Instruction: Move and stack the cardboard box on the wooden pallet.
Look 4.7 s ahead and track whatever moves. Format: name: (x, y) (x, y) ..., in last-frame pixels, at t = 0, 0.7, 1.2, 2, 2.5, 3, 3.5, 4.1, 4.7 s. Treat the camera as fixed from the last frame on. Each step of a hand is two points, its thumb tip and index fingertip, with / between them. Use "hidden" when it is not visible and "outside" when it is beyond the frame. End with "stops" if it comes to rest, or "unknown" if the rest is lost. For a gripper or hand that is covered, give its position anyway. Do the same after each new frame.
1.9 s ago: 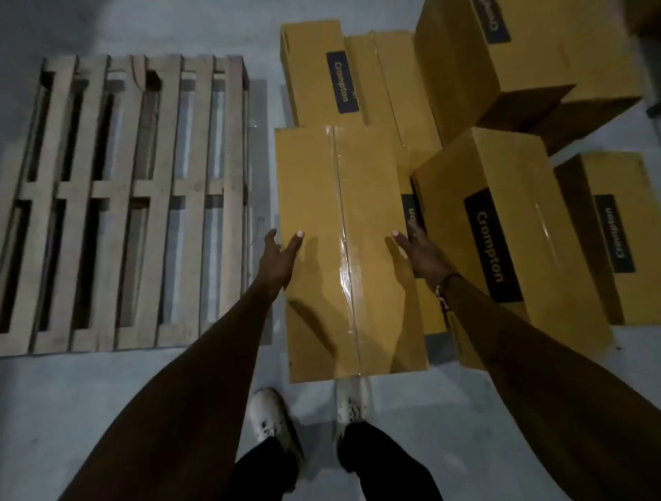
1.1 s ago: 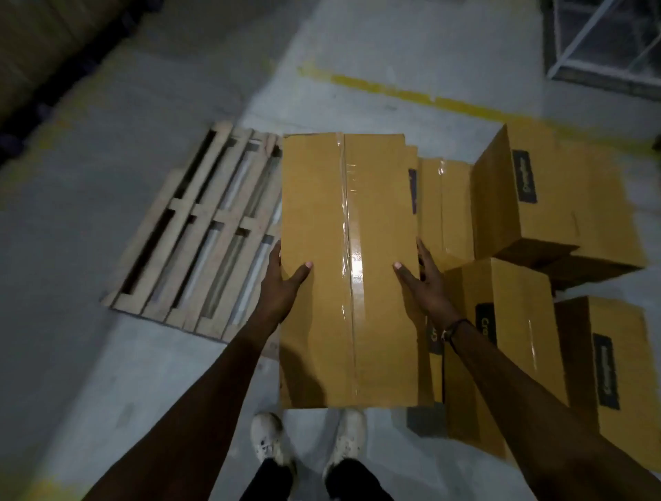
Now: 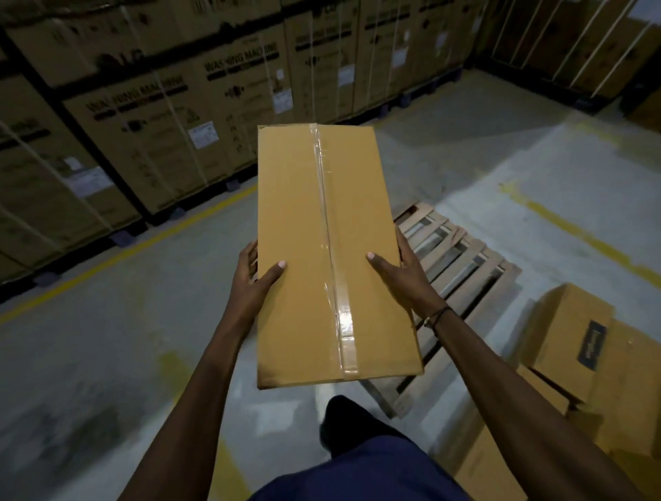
taped brown cardboard box: (330, 248) (326, 158) (366, 145) (404, 179) (405, 216) (404, 230) (404, 228) (403, 226) (406, 222)
left hand: (285, 263)/(262, 240) (282, 124)/(279, 115) (316, 104)/(315, 98) (368, 132)/(369, 130) (379, 186)/(378, 182) (377, 211)/(377, 206) (374, 213)/(374, 209) (363, 219)/(364, 217) (366, 217)/(366, 216)
right hand: (367, 253)/(387, 223) (344, 134)/(363, 130) (363, 117)/(385, 121) (402, 153)/(417, 154) (405, 201)/(417, 204) (402, 227)/(415, 229) (398, 233)/(405, 236) (389, 243)/(393, 247) (393, 237)/(399, 243)

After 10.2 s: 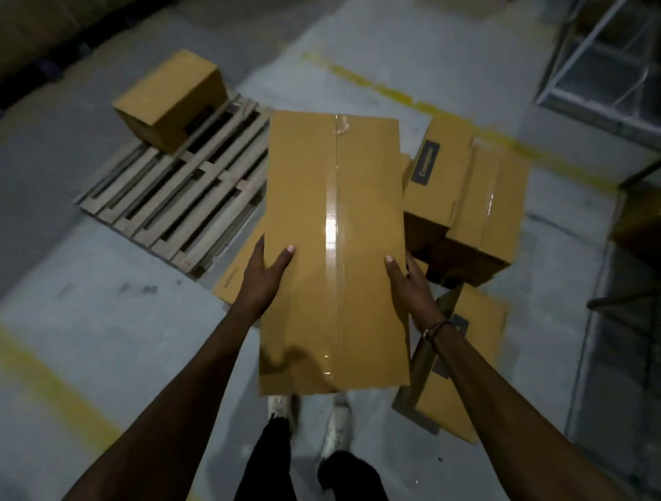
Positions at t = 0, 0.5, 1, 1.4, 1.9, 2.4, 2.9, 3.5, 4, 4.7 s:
taped brown cardboard box: (335, 248) (196, 270) outside outside outside outside outside outside (62, 149) (88, 161)
left hand: (292, 242)/(270, 231) (63, 289)/(70, 273) outside outside outside outside outside outside (27, 124)/(37, 125) (65, 143)/(72, 140)
right hand: (386, 255)/(391, 244) (223, 255)/(240, 228) outside outside outside outside outside outside (62, 142)/(80, 146) (93, 160)/(108, 161)

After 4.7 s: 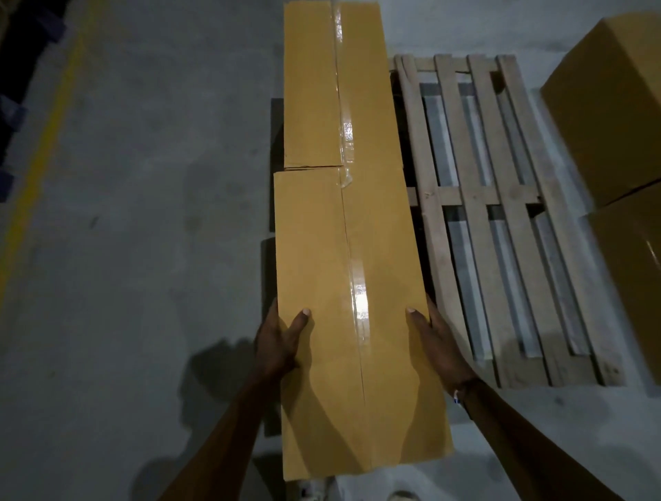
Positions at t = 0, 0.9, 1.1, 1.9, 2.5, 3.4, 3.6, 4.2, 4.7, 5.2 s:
taped brown cardboard box: (356, 315) (351, 302) (350, 295) (349, 279) (351, 267) (341, 279) stops
left hand: (305, 310)/(283, 292) (305, 301)/(286, 286) (305, 312)/(285, 299) (293, 423)/(279, 402) (295, 411)/(278, 391) unknown
right hand: (411, 309)/(413, 290) (408, 306)/(415, 288) (408, 316)/(414, 299) (428, 417)/(429, 384) (427, 402)/(434, 370) unknown

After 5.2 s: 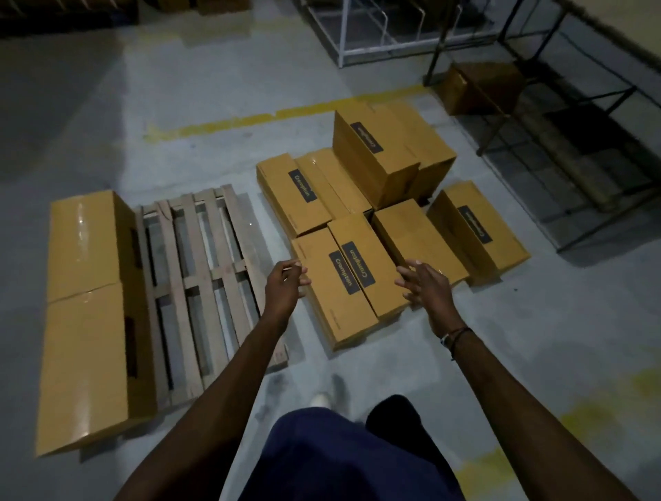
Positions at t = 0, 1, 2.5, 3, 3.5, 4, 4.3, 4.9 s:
brown Crompton cardboard box: (333, 286) (333, 286) (305, 292) (304, 296) (308, 300) (306, 284) (305, 288) (265, 344)
left hand: (296, 264)/(302, 264) (323, 272)/(323, 274) (325, 289)/(301, 285) (319, 292)/(294, 289) (313, 294)/(291, 288) (297, 278)/(272, 270) (285, 286)/(259, 280) (215, 405)/(173, 402)
right hand: (415, 263)/(404, 264) (369, 257)/(367, 256) (336, 289)/(334, 286) (332, 285)/(336, 284) (335, 289)/(340, 286) (329, 264)/(338, 259) (333, 256)/(336, 244) (308, 313)/(299, 280)

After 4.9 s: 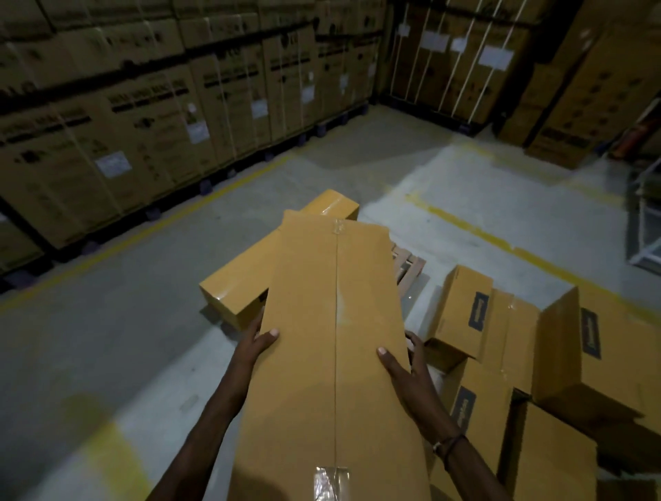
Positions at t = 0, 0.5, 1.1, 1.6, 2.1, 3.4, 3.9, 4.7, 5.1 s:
brown Crompton cardboard box: (335, 356) (243, 327) (244, 242) (255, 186) (278, 157) (346, 220) (345, 238) (344, 248) (342, 246)
left hand: (286, 332)/(274, 309) (183, 298)/(190, 281) (199, 218)/(202, 216) (222, 161)/(231, 166) (252, 138)/(262, 144) (326, 211)/(328, 208) (327, 230)/(327, 228) (326, 244)/(326, 237) (315, 256)/(319, 244)
right hand: (382, 351)/(399, 329) (285, 321)/(314, 300) (275, 238)/(298, 228) (275, 186)/(299, 184) (290, 155)/(313, 159) (357, 226)/(372, 228) (354, 245)/(367, 245) (352, 257)/(364, 258) (341, 267)/(354, 268)

